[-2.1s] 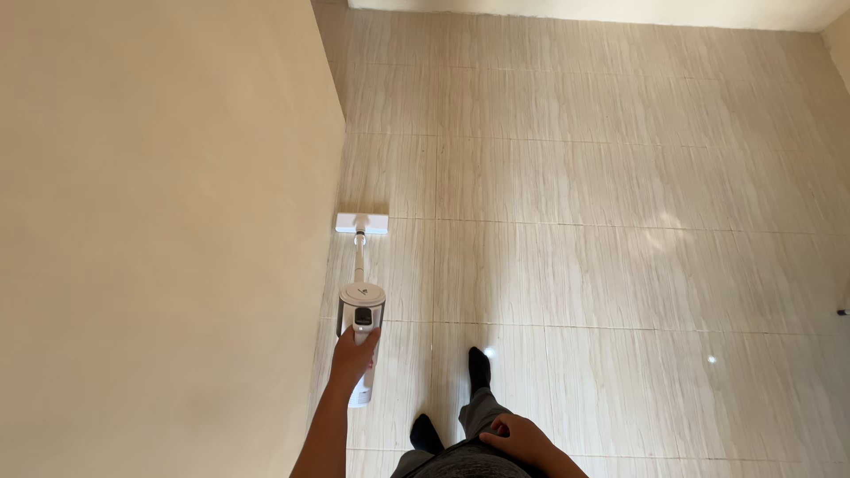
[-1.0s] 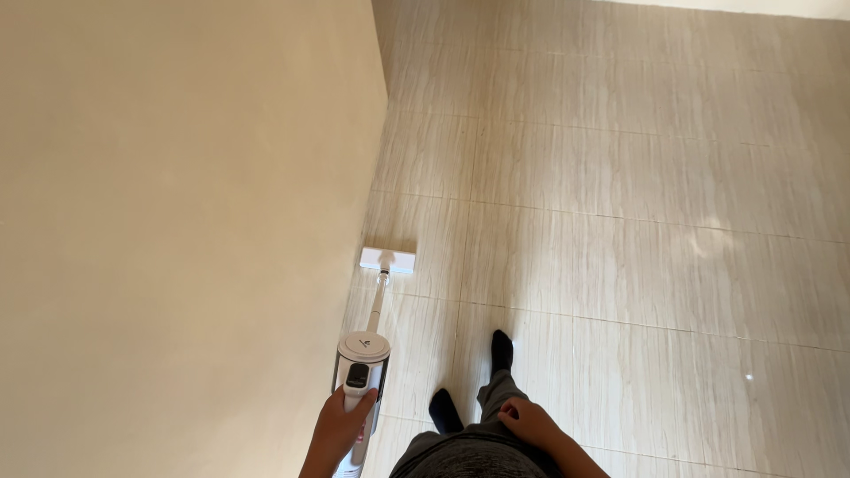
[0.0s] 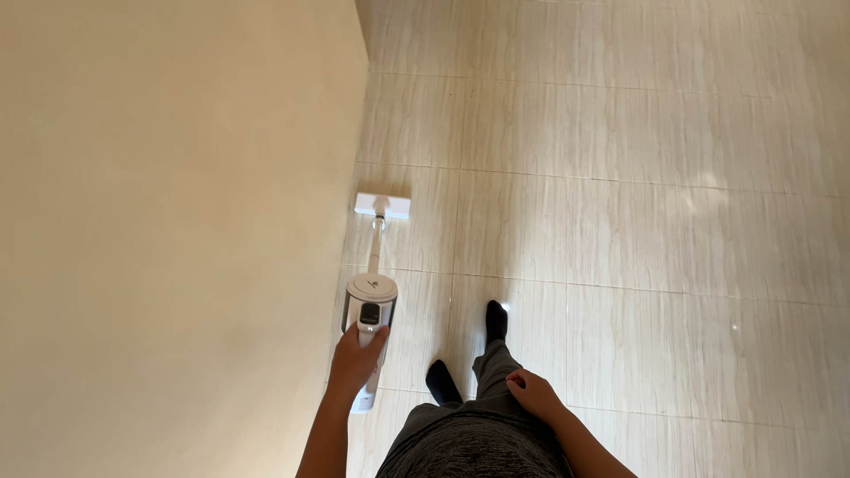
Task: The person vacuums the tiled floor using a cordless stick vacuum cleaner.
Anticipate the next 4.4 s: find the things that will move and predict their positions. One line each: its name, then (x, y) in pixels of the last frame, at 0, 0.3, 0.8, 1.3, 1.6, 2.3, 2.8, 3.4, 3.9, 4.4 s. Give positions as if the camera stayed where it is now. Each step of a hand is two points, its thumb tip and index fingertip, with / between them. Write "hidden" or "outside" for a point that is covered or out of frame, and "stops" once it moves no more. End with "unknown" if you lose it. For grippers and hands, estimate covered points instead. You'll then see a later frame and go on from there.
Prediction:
white cordless stick vacuum: (372, 295) (372, 274) (366, 265) (359, 300) (353, 324) (358, 324) (348, 293) (334, 306) (320, 348) (315, 391)
left hand: (386, 329)/(380, 336) (387, 305)/(382, 312) (382, 293)/(378, 300) (376, 331)/(371, 340) (368, 358)/(364, 372) (376, 355)/(372, 366) (364, 318)/(361, 327) (351, 335)/(347, 343) (335, 384)/(330, 392) (333, 431)/(326, 440)
right hand: (507, 383)/(507, 379) (514, 386)/(514, 381) (524, 381)/(528, 378) (525, 379)/(528, 377) (525, 381)/(528, 378) (491, 395)/(494, 386) (523, 401)/(531, 407) (513, 439)/(522, 441) (502, 468)/(509, 463) outside

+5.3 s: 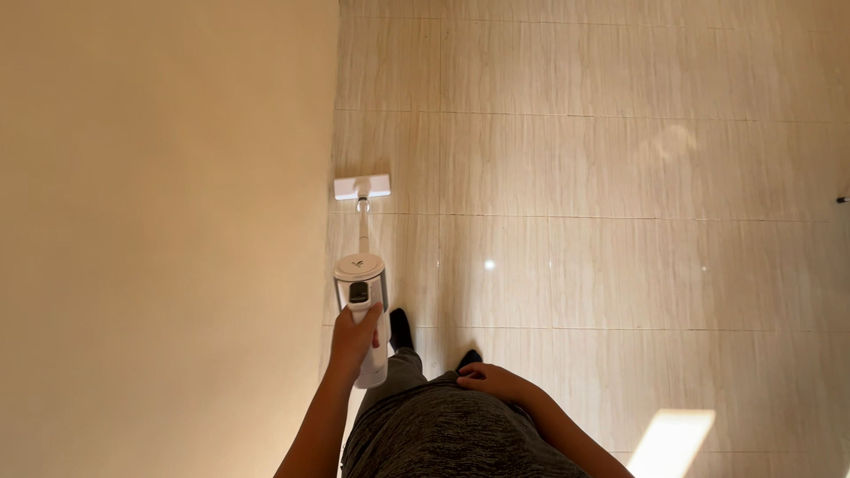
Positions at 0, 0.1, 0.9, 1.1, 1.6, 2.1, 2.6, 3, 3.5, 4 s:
white cordless stick vacuum: (360, 275) (353, 271) (350, 226) (349, 229) (366, 249) (380, 274) (374, 286) (383, 274) (395, 267) (421, 266)
left hand: (379, 306)/(375, 316) (374, 302)/(370, 311) (363, 254)/(359, 261) (364, 258)/(360, 266) (383, 280)/(374, 290) (399, 309)/(390, 318) (387, 328)/(376, 325) (399, 321)/(391, 308) (405, 316)/(399, 304) (422, 315)/(418, 303)
right hand: (459, 380)/(461, 373) (454, 377)/(458, 372) (480, 397)/(488, 398) (487, 397)/(494, 397) (510, 374)/(514, 371) (539, 365)/(542, 364) (543, 371)/(546, 369) (548, 374)/(550, 372) (547, 383)/(550, 382) (543, 389)/(546, 388)

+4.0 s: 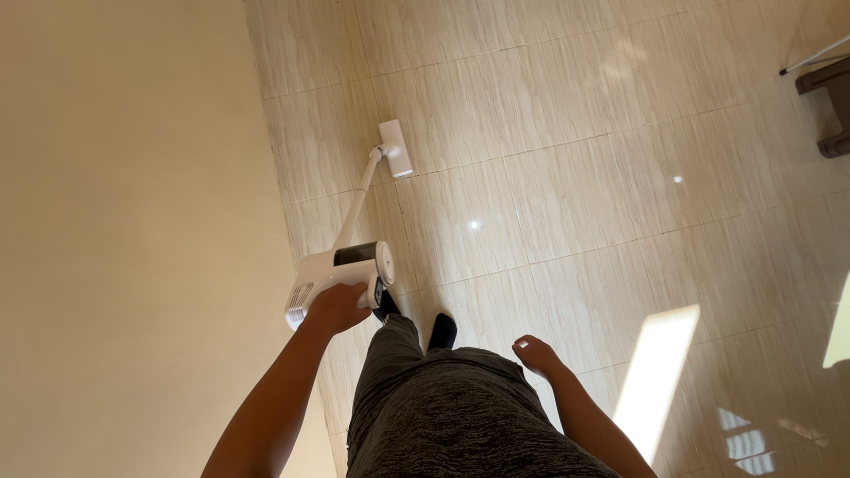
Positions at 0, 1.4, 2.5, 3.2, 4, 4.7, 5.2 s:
white cordless stick vacuum: (356, 262) (389, 246) (325, 243) (385, 192) (485, 157) (541, 120) (564, 115)
left hand: (369, 309)/(363, 299) (401, 293)/(393, 279) (333, 292)/(327, 281) (395, 239)/(389, 231) (504, 198)/(491, 195) (535, 137)/(548, 157) (562, 136)/(585, 146)
right hand: (510, 345)/(515, 343) (514, 356)/(517, 353) (465, 334)/(470, 333) (491, 287)/(494, 289) (550, 221)/(550, 222) (562, 141)/(541, 153) (562, 171)/(570, 146)

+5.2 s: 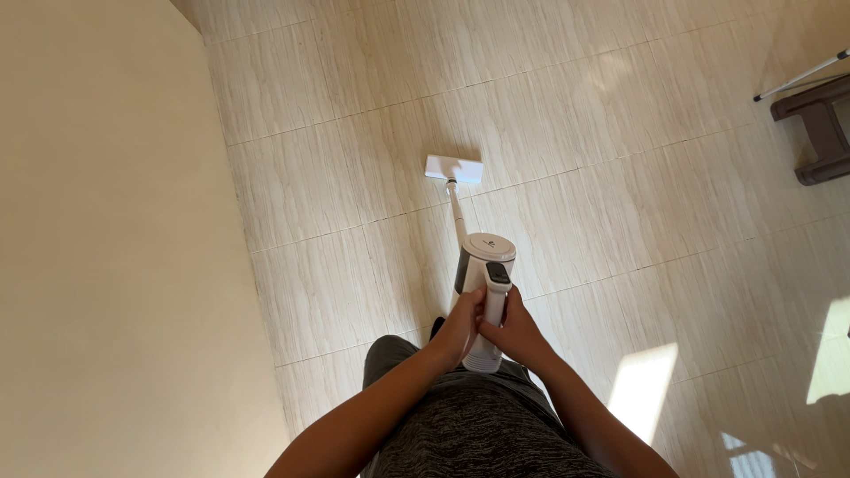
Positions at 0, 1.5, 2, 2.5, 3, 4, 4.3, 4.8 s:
white cordless stick vacuum: (485, 258) (456, 188) (459, 182) (469, 215) (473, 270) (429, 186) (411, 145) (402, 127)
left hand: (479, 290)/(505, 295) (368, 331)/(367, 331) (363, 312)/(358, 310) (351, 313)/(350, 308) (349, 317)/(347, 310) (319, 283)/(317, 281) (312, 276)/(310, 275) (305, 284)/(304, 285)
right hand: (480, 324)/(493, 286) (465, 234)/(466, 218) (456, 203)/(466, 222) (468, 243)/(482, 261) (474, 306)/(485, 310) (427, 215)/(442, 220) (409, 169)/(424, 183) (399, 150)/(412, 167)

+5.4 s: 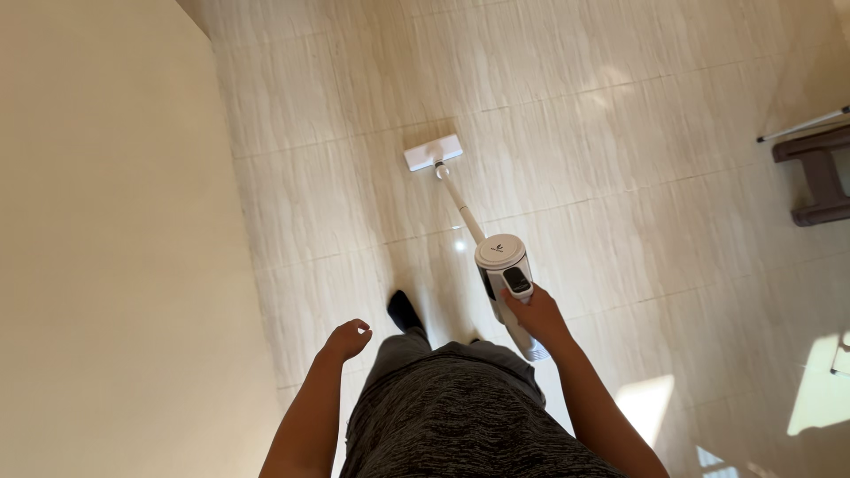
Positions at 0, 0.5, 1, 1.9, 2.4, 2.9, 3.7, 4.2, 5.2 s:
white cordless stick vacuum: (502, 260) (512, 287) (528, 300) (492, 245) (468, 204) (435, 144) (373, 80) (359, 89) (388, 97)
left hand: (371, 331)/(366, 327) (407, 342)/(402, 336) (403, 343)/(399, 339) (378, 328)/(373, 325) (372, 297)/(368, 297) (381, 263)/(377, 266) (422, 229)/(418, 233) (423, 239)/(421, 245) (391, 251)/(387, 256)
right hand: (503, 292)/(510, 295) (513, 324)/(522, 325) (534, 338)/(542, 342) (505, 287)/(508, 279) (490, 242)/(484, 232) (463, 171)/(457, 162) (405, 98)/(401, 95) (387, 105)/(390, 102) (420, 114)/(414, 107)

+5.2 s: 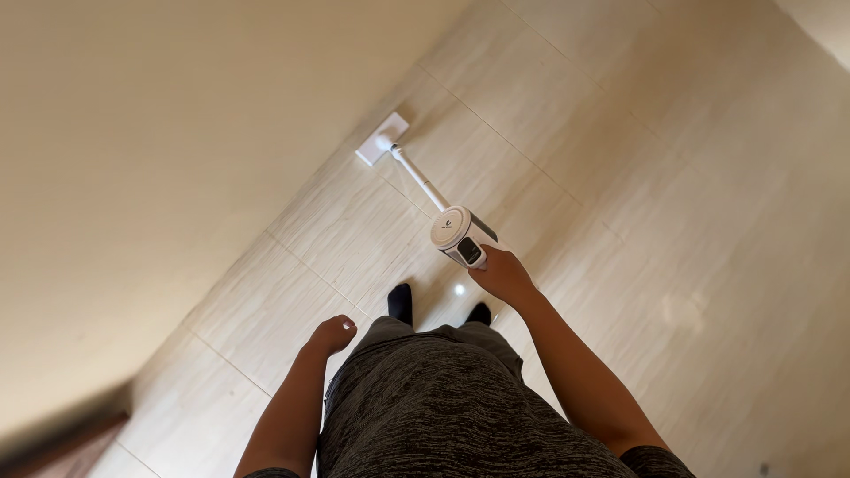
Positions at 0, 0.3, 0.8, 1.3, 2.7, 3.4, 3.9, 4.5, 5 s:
white cordless stick vacuum: (460, 231) (447, 264) (419, 326) (400, 371) (432, 337) (469, 296) (469, 295) (463, 339) (446, 405)
left hand: (356, 328)/(351, 325) (337, 320)/(335, 315) (317, 332)/(317, 328) (312, 365)/(313, 361) (312, 341)/(311, 337) (318, 328)/(316, 324) (328, 327)/(328, 322) stops
right hand: (469, 269)/(473, 257) (454, 306)/(457, 297) (420, 368)/(425, 365) (395, 422)/(408, 408) (422, 366)/(423, 376) (459, 328)/(470, 325) (460, 328)/(465, 326) (451, 382)/(461, 378) (430, 449)/(446, 442)

